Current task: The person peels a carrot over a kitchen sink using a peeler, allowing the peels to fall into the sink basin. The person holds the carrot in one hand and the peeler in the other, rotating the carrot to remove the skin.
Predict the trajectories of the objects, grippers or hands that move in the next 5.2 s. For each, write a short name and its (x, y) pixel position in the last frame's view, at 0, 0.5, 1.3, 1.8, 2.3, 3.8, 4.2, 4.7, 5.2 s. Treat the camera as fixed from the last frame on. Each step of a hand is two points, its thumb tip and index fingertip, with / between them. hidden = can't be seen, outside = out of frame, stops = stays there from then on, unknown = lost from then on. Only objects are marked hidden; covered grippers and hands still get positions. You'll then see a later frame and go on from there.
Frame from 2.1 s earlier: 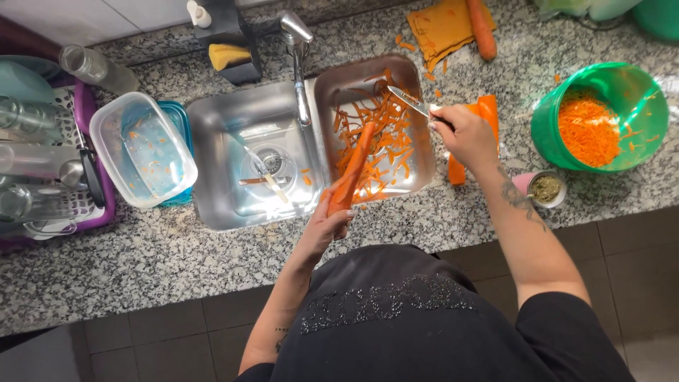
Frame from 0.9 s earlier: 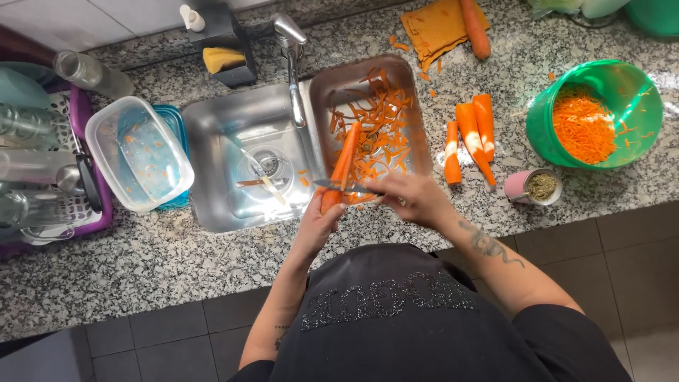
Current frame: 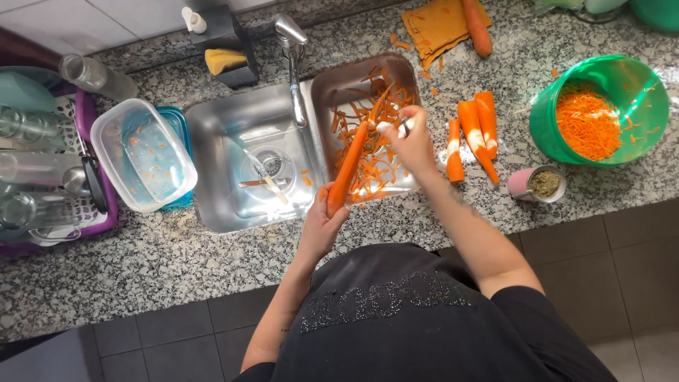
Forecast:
orange carrot: (348, 170) (364, 177) (329, 176) (337, 178) (344, 179) (343, 172) stops
black-handled knife: (397, 124) (391, 128) (391, 156) (380, 157) (404, 123) (368, 164) (368, 172) (394, 124) (377, 147)
left hand: (349, 210)/(340, 186) (349, 216)/(349, 187) (337, 183)/(322, 167) (349, 172)/(341, 156) (356, 190)/(346, 174) (348, 175)/(344, 173) (350, 184)/(345, 176) (343, 178)/(343, 178) (349, 178)/(348, 172)
right hand: (381, 132)/(401, 116) (399, 147)/(393, 150) (395, 145)/(395, 169) (388, 173)/(386, 152) (414, 144)/(411, 130) (383, 177)/(380, 168) (379, 184)/(374, 174) (406, 141)/(404, 130) (394, 161)/(390, 148)

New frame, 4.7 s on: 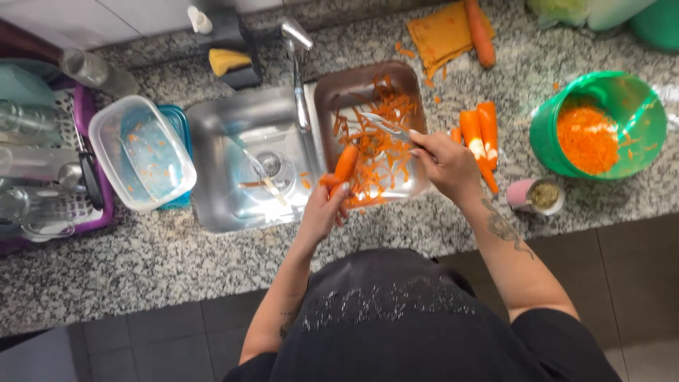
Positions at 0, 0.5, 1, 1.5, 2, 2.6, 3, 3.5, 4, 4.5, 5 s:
black-handled knife: (400, 134) (382, 156) (371, 166) (394, 143) (406, 126) (375, 159) (365, 178) (394, 138) (407, 125) (389, 150) (400, 138)
left hand: (347, 185)/(347, 185) (353, 186)/(352, 179) (354, 188)/(348, 197) (353, 191)/(342, 180) (347, 187)/(347, 200) (350, 185)/(344, 177) (350, 185)/(345, 180) (352, 191)/(343, 180) (345, 187)/(349, 210) (341, 182)/(346, 178) (342, 182)/(348, 177)
right hand: (411, 151)/(409, 139) (399, 170)/(395, 157) (388, 180)/(382, 169) (405, 157)/(403, 151) (417, 146)/(417, 134) (388, 173)/(386, 162) (382, 190)/(377, 177) (402, 150)/(402, 143) (417, 144)/(416, 132) (402, 166)/(399, 152) (410, 154)/(406, 144)

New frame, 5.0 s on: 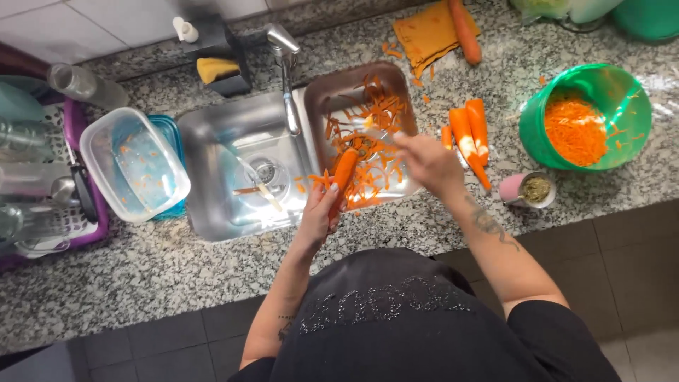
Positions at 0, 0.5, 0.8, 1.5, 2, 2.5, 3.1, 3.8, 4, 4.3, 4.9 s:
orange carrot: (339, 183) (339, 182) (336, 180) (340, 185) (340, 198) (355, 201) (354, 188) (402, 123) (499, 68) (497, 75) (504, 105)
black-handled knife: (389, 138) (371, 159) (388, 139) (372, 162) (377, 153) (376, 163) (370, 162) (425, 114) (507, 59) (511, 53) (471, 36)
left hand: (333, 185)/(340, 179) (340, 189)/(337, 179) (342, 189)/(339, 184) (333, 181)/(348, 205) (328, 185)/(347, 181) (346, 191)/(361, 198) (348, 188)/(355, 195) (357, 167)/(347, 175) (348, 179)/(347, 182) (348, 183)/(347, 169) (357, 170)/(355, 161)
right hand: (399, 154)/(395, 144) (386, 173)/(381, 162) (396, 157)/(395, 142) (387, 176)/(382, 163) (390, 170)/(386, 154) (372, 194)/(379, 178) (368, 166)/(371, 184) (405, 108)/(411, 107) (492, 73)/(504, 71) (495, 66)/(517, 62) (453, 49)/(461, 57)

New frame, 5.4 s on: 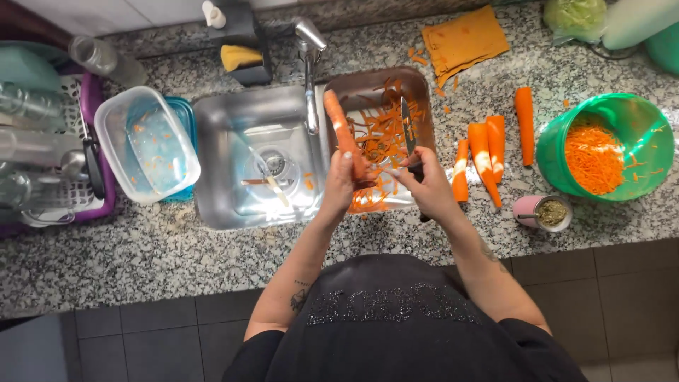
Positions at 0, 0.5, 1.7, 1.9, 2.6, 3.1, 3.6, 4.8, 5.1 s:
orange carrot: (345, 136) (355, 157) (358, 188) (347, 181) (345, 183) (353, 181) (344, 171) (347, 176) (339, 171)
black-handled knife: (411, 146) (378, 199) (430, 133) (397, 174) (412, 128) (407, 135) (364, 207) (394, 133) (414, 124)
left hand: (346, 152)/(357, 152) (372, 208)/(352, 176) (360, 232)/(357, 201) (356, 222)/(349, 196) (350, 224)/(342, 201) (351, 223)/(348, 198) (355, 208)/(349, 200) (353, 219)/(347, 185) (349, 203)/(348, 191)
right hand: (396, 173)/(407, 154) (390, 211)/(384, 187) (434, 147)/(436, 134) (406, 187)/(397, 173) (419, 144)/(419, 134) (416, 149)/(415, 138) (380, 219)/(373, 205) (403, 148)/(400, 136) (419, 143)/(419, 127)

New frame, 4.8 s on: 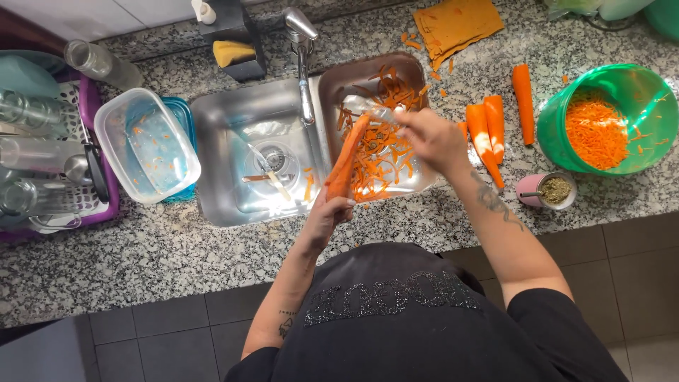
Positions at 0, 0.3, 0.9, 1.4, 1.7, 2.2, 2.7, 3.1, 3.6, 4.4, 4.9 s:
black-handled knife: (390, 117) (409, 106) (419, 101) (366, 183) (415, 98) (366, 182) (395, 120) (376, 149) (375, 157) (405, 115) (384, 136)
left hand: (354, 205)/(347, 172) (349, 189)/(347, 178) (362, 206)/(355, 185) (356, 196)/(348, 176) (358, 198)/(355, 181) (363, 180)/(353, 165) (355, 192)/(347, 172) (360, 200)/(355, 179) (356, 191)/(348, 174) (350, 183)/(348, 179) (361, 198)/(355, 184)
right hand: (400, 131)/(396, 119) (416, 125)/(415, 108) (429, 116)/(428, 100) (383, 194)/(376, 183) (425, 114)/(424, 104) (380, 193)/(373, 181) (407, 137)/(403, 123) (393, 164)/(385, 154) (391, 173)/(384, 158) (414, 134)/(411, 118) (397, 152)/(394, 142)

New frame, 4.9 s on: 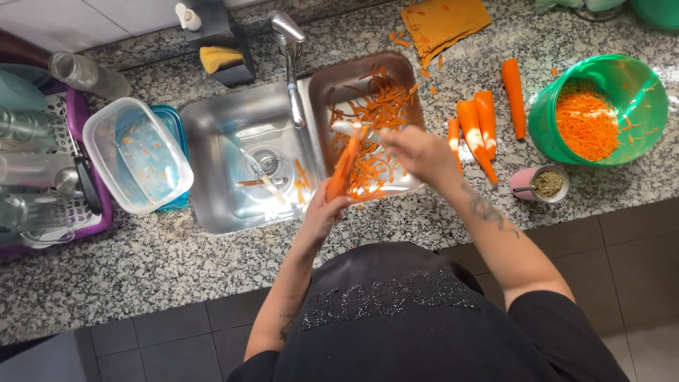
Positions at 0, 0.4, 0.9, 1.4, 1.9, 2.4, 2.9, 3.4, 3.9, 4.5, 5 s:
orange carrot: (344, 167) (322, 169) (318, 155) (328, 153) (319, 155) (326, 159) (319, 158) (325, 152) (334, 146) (326, 159) (326, 163)
black-handled knife: (373, 136) (382, 124) outside outside (389, 8) (382, 28) (408, 75) (477, 6) (353, 189) (374, 154) (357, 146)
yellow-orange cloth: (445, 23) (445, 23) (434, 9) (417, 7) outside (387, 57) (431, 59) (447, 14) (489, 17) stops
left hand: (353, 199)/(347, 185) (333, 202)/(329, 191) (326, 183)/(323, 173) (336, 180)/(332, 169) (326, 181)/(324, 174) (333, 187)/(331, 179) (331, 190)/(326, 181) (342, 186)/(332, 170) (349, 197)/(343, 176) (338, 191)/(335, 187) (332, 200)/(324, 193)
right hand: (387, 151)/(384, 141) (397, 141)/(404, 140) (455, 10)/outside outside (406, 22)/(395, 1) (421, 59)/(392, 26) (421, 85)/(413, 82) (464, 21)/outside (377, 197)/(366, 185) (389, 171)/(381, 154) (377, 159)/(367, 150)

